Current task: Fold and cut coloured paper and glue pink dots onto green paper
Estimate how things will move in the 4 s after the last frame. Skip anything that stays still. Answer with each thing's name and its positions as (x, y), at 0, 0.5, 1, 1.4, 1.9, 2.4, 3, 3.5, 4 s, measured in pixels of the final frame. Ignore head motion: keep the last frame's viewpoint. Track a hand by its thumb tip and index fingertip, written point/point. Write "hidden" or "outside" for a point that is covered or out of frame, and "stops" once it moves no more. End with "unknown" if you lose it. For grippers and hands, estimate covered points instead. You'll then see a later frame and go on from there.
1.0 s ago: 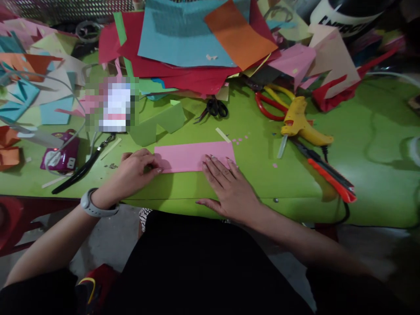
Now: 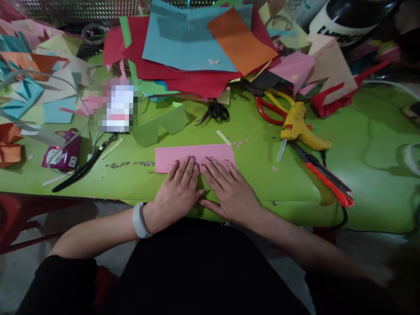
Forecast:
pink paper sheet: (195, 158) (196, 157) (201, 149) (202, 148) (204, 149) (202, 150) stops
left hand: (203, 189)/(198, 166) (183, 170)/(180, 166) (184, 158)/(182, 162) (181, 159)/(180, 162) (182, 161)/(180, 163) (170, 161)/(167, 162) (169, 162)/(168, 161) (192, 183)/(196, 163) (196, 188)/(195, 163)
right hand: (198, 200)/(201, 165) (199, 198)/(204, 161) (197, 193)/(200, 157) (196, 193)/(199, 158) (193, 196)/(195, 159) (194, 197)/(196, 158) (194, 195)/(196, 158) (194, 196)/(196, 160) (194, 195)/(195, 161)

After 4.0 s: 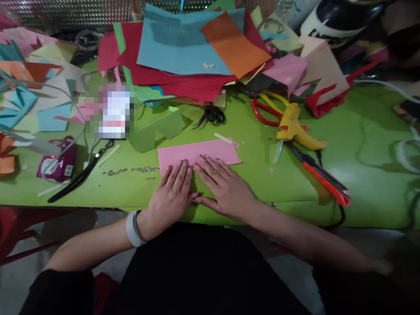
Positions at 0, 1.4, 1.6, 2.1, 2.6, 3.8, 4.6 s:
left hand: (196, 193)/(193, 167) (190, 200)/(189, 163) (216, 207)/(203, 165) (225, 226)/(196, 167) (206, 214)/(173, 164) (186, 209)/(167, 160) (186, 205)/(171, 160)
right hand: (193, 200)/(193, 165) (201, 206)/(197, 164) (203, 208)/(198, 168) (202, 208)/(199, 169) (203, 207)/(200, 168) (178, 169)/(187, 177) (215, 169)/(234, 177)

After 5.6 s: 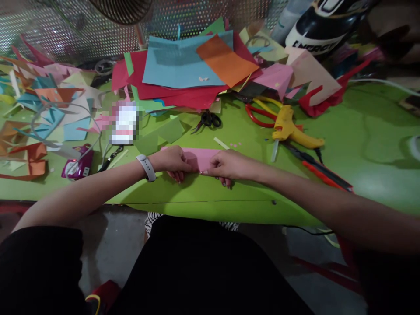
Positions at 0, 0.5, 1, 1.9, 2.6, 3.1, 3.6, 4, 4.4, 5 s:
pink paper sheet: (197, 160) (191, 159) (176, 156) (180, 152) stops
red-handled utility knife: (323, 171) (323, 171) (323, 171) (332, 166) (251, 163) (244, 159) (242, 159) (240, 159) (243, 162) (236, 164)
left hand: (197, 175)/(184, 178) (172, 176)/(155, 180) (146, 163)/(140, 169) (183, 190)/(194, 159) (199, 198)/(211, 161) stops
right hand: (200, 175)/(217, 176) (199, 176)/(216, 177) (195, 158)/(211, 160) (325, 176)/(326, 167) (244, 165)/(242, 154) (241, 166)/(232, 154) (244, 164)/(230, 155) (243, 164)/(228, 157) (247, 166)/(230, 161) (239, 170)/(223, 164)

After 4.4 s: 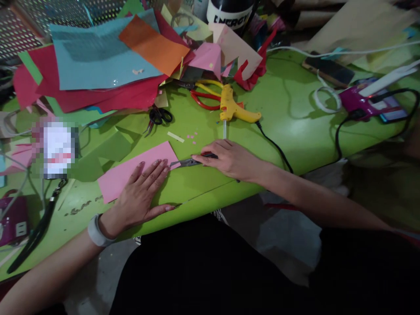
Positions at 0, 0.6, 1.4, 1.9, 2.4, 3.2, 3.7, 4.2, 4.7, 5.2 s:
red-handled utility knife: (201, 158) (197, 162) (190, 165) (192, 166) (193, 167) (188, 169) (183, 173) (179, 174) (171, 177) (175, 173)
left hand: (174, 208)/(173, 167) (175, 210)/(172, 168) (163, 216)/(161, 174) (164, 219)/(160, 174) (166, 216)/(162, 171) (158, 220)/(154, 175) (159, 222)/(152, 174) (142, 228)/(136, 184) (142, 230)/(136, 184) (150, 224)/(140, 179)
right hand: (208, 159)/(192, 158) (202, 165)/(186, 163) (194, 169)/(179, 164) (190, 173)/(181, 165) (190, 175)/(184, 170) (187, 174)/(181, 169) (180, 178)/(175, 173) (177, 180)/(172, 174) (170, 183)/(164, 177) (171, 180)/(166, 175)

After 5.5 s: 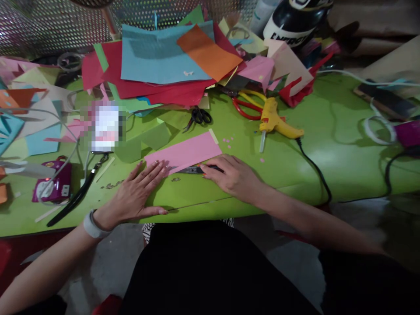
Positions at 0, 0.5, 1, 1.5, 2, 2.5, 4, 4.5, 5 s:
pink paper sheet: (183, 154) (183, 154) (183, 153) (183, 153) (184, 154) (184, 155) (183, 155) (177, 155) (173, 156)
red-handled utility knife: (209, 168) (206, 170) (206, 165) (203, 166) (199, 170) (200, 171) (190, 178) (234, 167) (328, 125)
left hand: (169, 214)/(172, 168) (169, 216)/(172, 169) (168, 216)/(173, 171) (168, 216)/(173, 170) (168, 216)/(172, 170) (155, 217)/(161, 174) (154, 219)/(161, 174) (152, 188)/(161, 170) (145, 172)/(159, 163)
right hand: (206, 174)/(199, 168) (204, 172)/(196, 168) (204, 169)/(197, 166) (201, 172)/(195, 167) (196, 175)/(192, 170) (198, 176)/(190, 171) (193, 178)/(182, 177) (237, 171)/(230, 164) (320, 129)/(321, 123)

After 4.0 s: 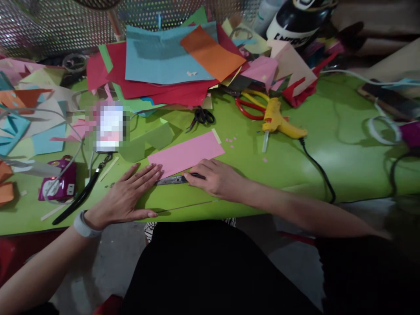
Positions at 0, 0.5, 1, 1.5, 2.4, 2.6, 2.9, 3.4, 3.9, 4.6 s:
pink paper sheet: (186, 155) (180, 154) (176, 156) (182, 155) (185, 152) stops
red-handled utility knife: (193, 178) (234, 168) (326, 127) (323, 144) stops
black scissors: (202, 117) (202, 117) (202, 117) (202, 117) (202, 117) (202, 117) (200, 114) (219, 121) (224, 147) (227, 155)
narrow pink paper strip: hidden hidden (187, 162) (187, 162) (191, 159) (178, 152) (174, 149) (171, 151) (173, 148) (175, 154)
left hand: (157, 218)/(164, 174) (155, 187)/(164, 169) (148, 172)/(162, 162) (152, 166)/(163, 159) (190, 160)/(194, 162) (188, 150)/(189, 159) (182, 144)/(183, 149) (184, 144)/(183, 150) (183, 138)/(181, 146) (194, 131)/(186, 141)
right hand: (196, 178)/(185, 176) (240, 170)/(233, 163) (324, 128)/(325, 122) (212, 171)/(205, 144) (193, 157)/(200, 165) (195, 124)/(203, 132) (201, 120)/(205, 113) (223, 128)/(228, 127) (222, 150)/(226, 153) (227, 154)/(228, 167)

